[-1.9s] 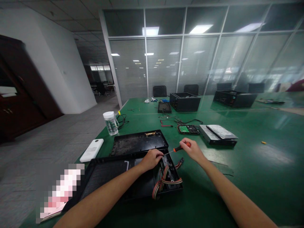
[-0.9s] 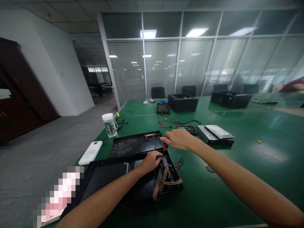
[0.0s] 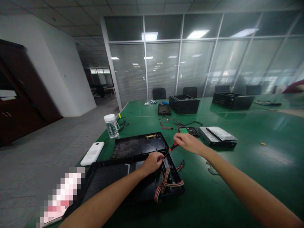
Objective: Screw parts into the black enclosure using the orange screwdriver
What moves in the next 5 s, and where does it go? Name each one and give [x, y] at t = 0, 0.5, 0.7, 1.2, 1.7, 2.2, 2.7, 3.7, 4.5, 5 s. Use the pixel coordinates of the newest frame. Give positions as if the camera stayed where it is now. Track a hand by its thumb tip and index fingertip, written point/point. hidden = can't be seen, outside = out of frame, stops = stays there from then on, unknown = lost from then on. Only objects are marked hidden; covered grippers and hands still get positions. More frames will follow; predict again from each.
orange-handled screwdriver: [172, 148] [194, 146] [196, 157] [196, 224] [182, 180] [184, 161] [186, 147] [184, 148] [185, 146] [185, 136]
black enclosure half with ribbon cable: [132, 181] [132, 181] [132, 181] [140, 188] [136, 175] [135, 147] stops
black enclosure cover with small circuit board: [141, 146] [141, 146] [141, 146] [142, 146] [144, 142] [137, 175] [132, 180] [134, 177] stops
left hand: [162, 161]/[164, 160] [157, 156]/[158, 156] [147, 166]/[147, 167] [148, 154]/[146, 152] [143, 156]/[140, 154] [137, 204]/[135, 200] [134, 211]/[134, 202] [164, 159]/[163, 159] [165, 160]/[165, 162] [164, 160]/[165, 161]
right hand: [175, 139]/[176, 143] [189, 149]/[193, 150] [185, 157]/[190, 161] [198, 212]/[192, 212] [187, 179]/[181, 177] [171, 154]/[164, 150] [184, 147]/[181, 145] [180, 147]/[177, 147] [180, 145]/[178, 146] [184, 142]/[186, 140]

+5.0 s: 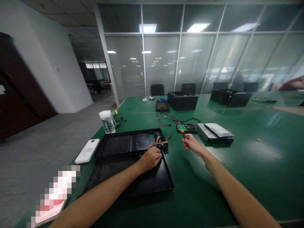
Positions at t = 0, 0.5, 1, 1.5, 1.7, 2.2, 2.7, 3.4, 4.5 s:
orange-handled screwdriver: [183, 133] [175, 147] [174, 148] [174, 148] [174, 148] [171, 149] [163, 145] [163, 147] [177, 146]
left hand: [162, 157]/[163, 159] [160, 159]/[162, 157] [161, 159]/[163, 150] [161, 159]/[163, 150] [161, 159]/[163, 151] [160, 159]/[163, 152] [160, 159]/[163, 152] [160, 159]/[162, 153] [160, 158]/[163, 155]
right hand: [182, 139]/[184, 137] [180, 139]/[181, 142] [177, 142]/[178, 144] [178, 142]/[178, 145] [178, 142]/[178, 145] [171, 142]/[176, 146] [161, 135]/[165, 136] [160, 138]/[165, 139] [184, 140]/[181, 140]

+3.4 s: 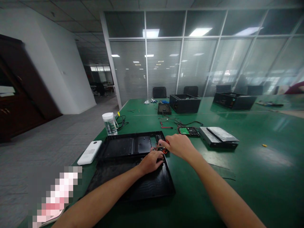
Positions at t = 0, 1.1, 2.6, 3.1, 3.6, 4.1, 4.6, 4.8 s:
orange-handled screwdriver: [165, 151] [179, 150] [178, 186] [182, 163] [185, 146] [175, 155] stops
black enclosure half with ribbon cable: [134, 146] [134, 146] [131, 144] [130, 180] [130, 179] [131, 178] [131, 181] [130, 180]
black enclosure cover with small circuit board: [132, 179] [132, 179] [140, 176] [139, 144] stops
left hand: [162, 162]/[164, 156] [162, 161]/[165, 159] [141, 158]/[140, 155] [139, 208]/[139, 206] [139, 207]/[138, 199] [140, 155]/[140, 152] [142, 159]/[144, 160] [145, 159]/[147, 159]
right hand: [161, 141]/[167, 142] [186, 143]/[183, 144] [183, 188]/[179, 186] [172, 156]/[168, 146] [183, 148]/[184, 151] [173, 156]/[175, 161] stops

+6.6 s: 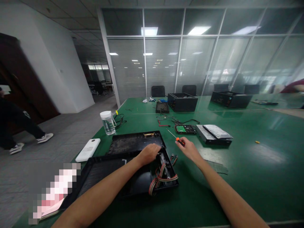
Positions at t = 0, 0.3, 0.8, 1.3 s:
orange-handled screwdriver: [178, 139] [178, 139] [180, 135] [175, 148]
right hand: [177, 143]/[178, 144] [178, 144]/[180, 144] [184, 141]/[185, 139] [179, 142]/[180, 145]

